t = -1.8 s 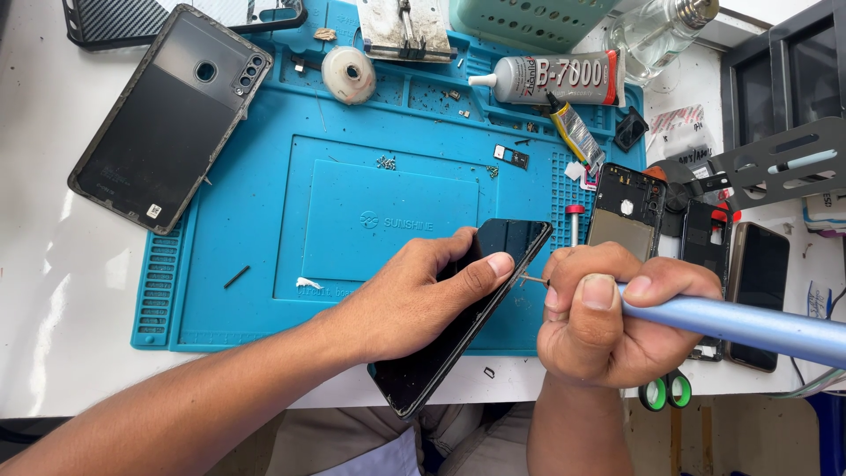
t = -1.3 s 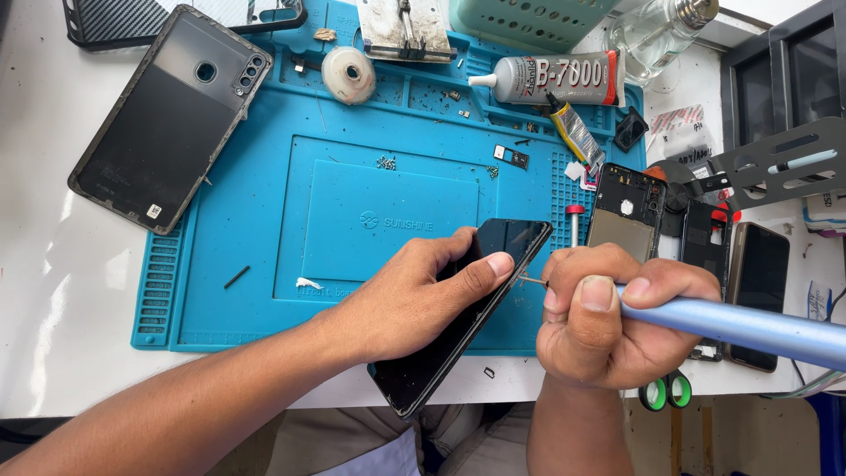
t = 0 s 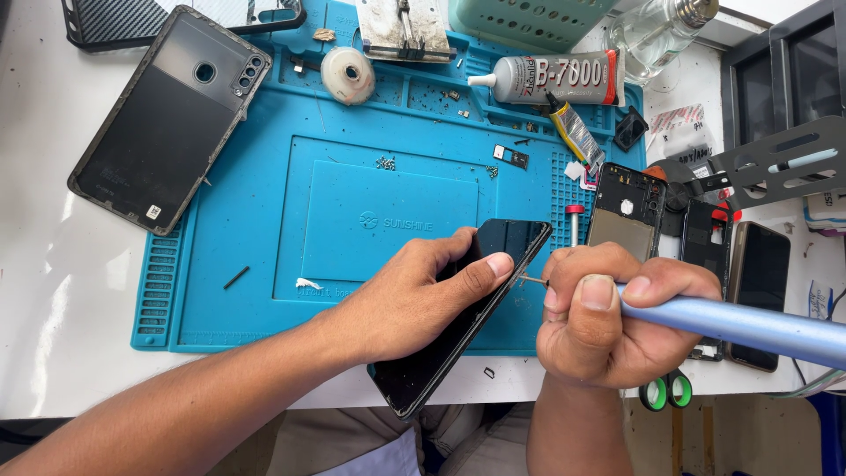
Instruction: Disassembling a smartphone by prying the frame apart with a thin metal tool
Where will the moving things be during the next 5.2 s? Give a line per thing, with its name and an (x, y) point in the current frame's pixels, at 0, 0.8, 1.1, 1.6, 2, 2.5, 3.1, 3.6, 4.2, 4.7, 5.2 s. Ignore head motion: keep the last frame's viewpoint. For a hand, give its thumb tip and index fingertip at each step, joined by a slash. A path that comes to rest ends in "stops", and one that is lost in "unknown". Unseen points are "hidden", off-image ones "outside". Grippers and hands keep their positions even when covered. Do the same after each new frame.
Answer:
blue-handled tool with thin metal tip: (711, 319) (712, 320) (713, 320) (713, 321) (713, 322) (709, 316) (704, 315) (702, 311) (703, 310) (720, 272) (704, 268)
left hand: (505, 259)/(483, 291) (505, 259)/(485, 289) (504, 258)/(483, 289) (505, 259)/(483, 289) (504, 257)/(484, 290) (497, 258)/(504, 293) (503, 259)/(480, 296) (505, 262)/(479, 296) (507, 264)/(490, 296) (507, 268)/(478, 299) (498, 254)/(460, 291)
right hand: (600, 279)/(640, 293) (600, 279)/(637, 293) (600, 279)/(637, 293) (602, 280)/(640, 294) (608, 282)/(648, 293) (643, 301)/(682, 293) (608, 288)/(649, 284) (603, 282)/(642, 281) (594, 279)/(636, 283) (604, 269)/(627, 243) (579, 276)/(589, 234)

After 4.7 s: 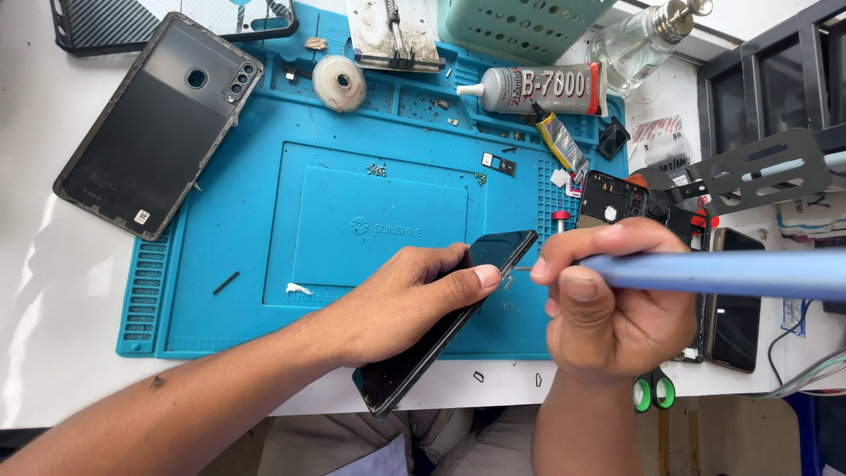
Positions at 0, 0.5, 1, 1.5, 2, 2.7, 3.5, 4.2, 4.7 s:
blue-handled tool with thin metal tip: (693, 272) (678, 269) (676, 258) (676, 262) (676, 262) (676, 263) (677, 261) (675, 286) (619, 368)
left hand: (494, 271)/(466, 302) (486, 258)/(449, 294) (486, 259)/(449, 295) (487, 259)/(447, 296) (489, 261)/(453, 297) (490, 262)/(453, 298) (492, 265)/(454, 300) (491, 265)/(452, 298) (479, 253)/(453, 292)
right hand: (586, 271)/(607, 246) (562, 277)/(572, 237) (557, 271)/(563, 234) (560, 272)/(568, 239) (557, 270)/(564, 241) (556, 270)/(562, 244) (554, 270)/(558, 244) (559, 287)/(566, 262) (552, 315)/(583, 315)

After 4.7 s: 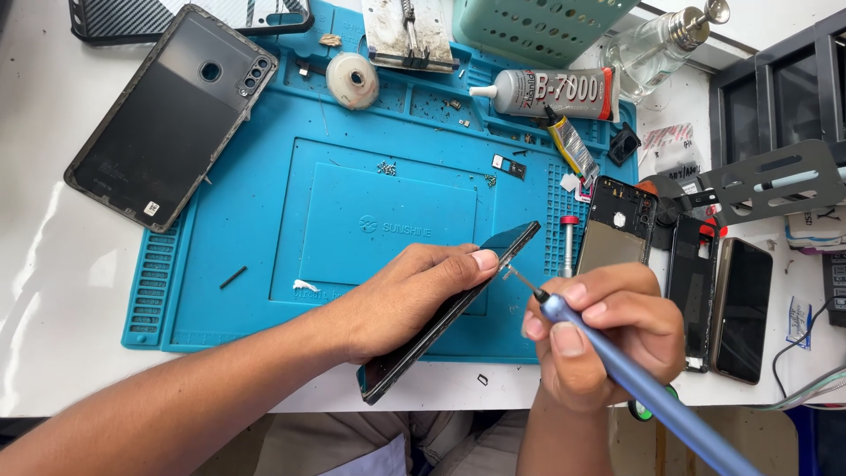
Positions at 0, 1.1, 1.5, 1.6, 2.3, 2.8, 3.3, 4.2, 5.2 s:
blue-handled tool with thin metal tip: (633, 377) (648, 380) (649, 380) (649, 381) (650, 382) (650, 382) (650, 385) stops

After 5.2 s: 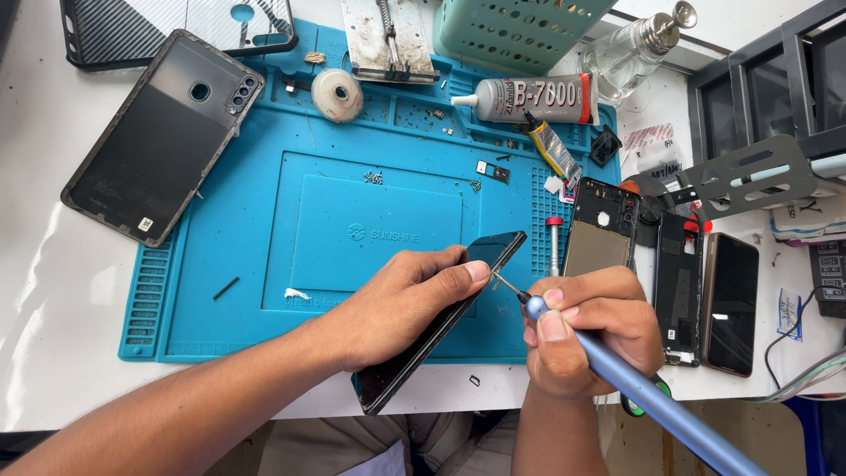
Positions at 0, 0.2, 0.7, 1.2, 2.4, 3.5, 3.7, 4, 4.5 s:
black smartphone: (439, 323) (439, 322) (439, 322) (438, 323) (440, 327) (444, 355) (457, 348) (461, 334) (454, 335)
blue-handled tool with thin metal tip: (629, 381) (629, 380) (631, 380) (636, 383) (662, 375) (687, 384) (724, 359) (729, 386) (701, 397)
left hand: (484, 266)/(444, 298) (485, 266)/(444, 298) (485, 266)/(448, 300) (487, 269)/(453, 301) (485, 271)/(455, 305) (472, 302)/(500, 279) (476, 305)/(479, 287) (485, 337)/(488, 284) (486, 353)/(484, 269)
right hand: (553, 314)/(570, 323) (554, 314)/(570, 322) (554, 312)/(571, 323) (556, 312)/(574, 322) (585, 313)/(609, 319) (616, 356)/(665, 350) (618, 342)/(660, 330) (656, 366)/(698, 355) (611, 376)/(651, 359)

